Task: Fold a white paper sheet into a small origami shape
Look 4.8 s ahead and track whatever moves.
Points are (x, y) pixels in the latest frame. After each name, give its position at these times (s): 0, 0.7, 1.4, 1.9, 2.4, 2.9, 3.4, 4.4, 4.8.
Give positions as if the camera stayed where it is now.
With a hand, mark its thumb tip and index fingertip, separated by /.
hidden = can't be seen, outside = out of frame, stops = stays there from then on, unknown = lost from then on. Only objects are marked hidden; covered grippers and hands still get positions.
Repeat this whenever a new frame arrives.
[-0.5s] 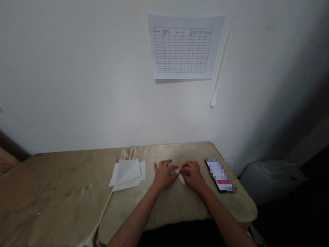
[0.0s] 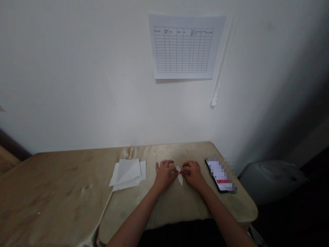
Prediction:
small folded white origami paper: (180, 176) (180, 176) (180, 174) (179, 170) stops

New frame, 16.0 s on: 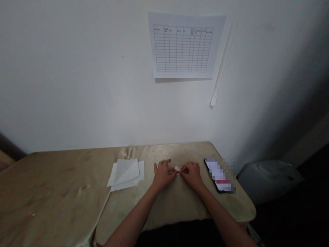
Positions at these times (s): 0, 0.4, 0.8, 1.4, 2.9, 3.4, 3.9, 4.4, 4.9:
left hand: (177, 173)/(177, 173) (177, 174)/(178, 172) (177, 174)/(178, 167) (176, 175)/(178, 166) (177, 173)/(177, 164) (177, 173)/(176, 164) (176, 174)/(176, 164) (176, 173)/(178, 166) (176, 173)/(176, 172)

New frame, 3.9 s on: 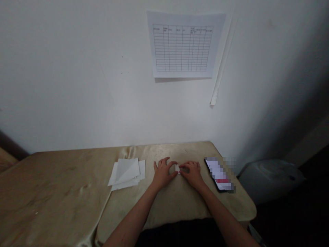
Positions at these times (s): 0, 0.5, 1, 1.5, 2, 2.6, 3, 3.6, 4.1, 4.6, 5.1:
left hand: (177, 173)/(177, 164) (176, 173)/(178, 166) (176, 173)/(177, 172) (176, 175)/(177, 172) (176, 175)/(177, 174) stops
right hand: (181, 171)/(179, 168) (181, 171)/(179, 168) (181, 171)/(179, 169) (181, 172)/(178, 172) stops

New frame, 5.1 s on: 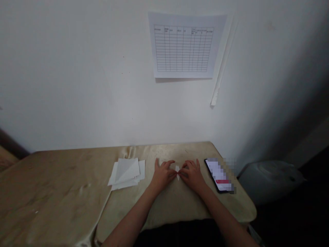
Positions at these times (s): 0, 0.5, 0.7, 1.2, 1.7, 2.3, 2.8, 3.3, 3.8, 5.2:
left hand: (176, 175)/(178, 175) (175, 175)/(176, 174) (175, 175)/(176, 175) (176, 175)/(176, 174) (175, 175)/(176, 167) (175, 174)/(175, 167) (174, 173)/(174, 165) (173, 173)/(175, 168) stops
right hand: (180, 174)/(179, 174) (180, 174)/(179, 174) (180, 173)/(180, 174) (179, 173)/(180, 171) (180, 174)/(178, 168) (182, 171)/(182, 170) (186, 168)/(184, 169) (184, 170)/(182, 171) (181, 172)/(179, 170) (181, 172)/(179, 168)

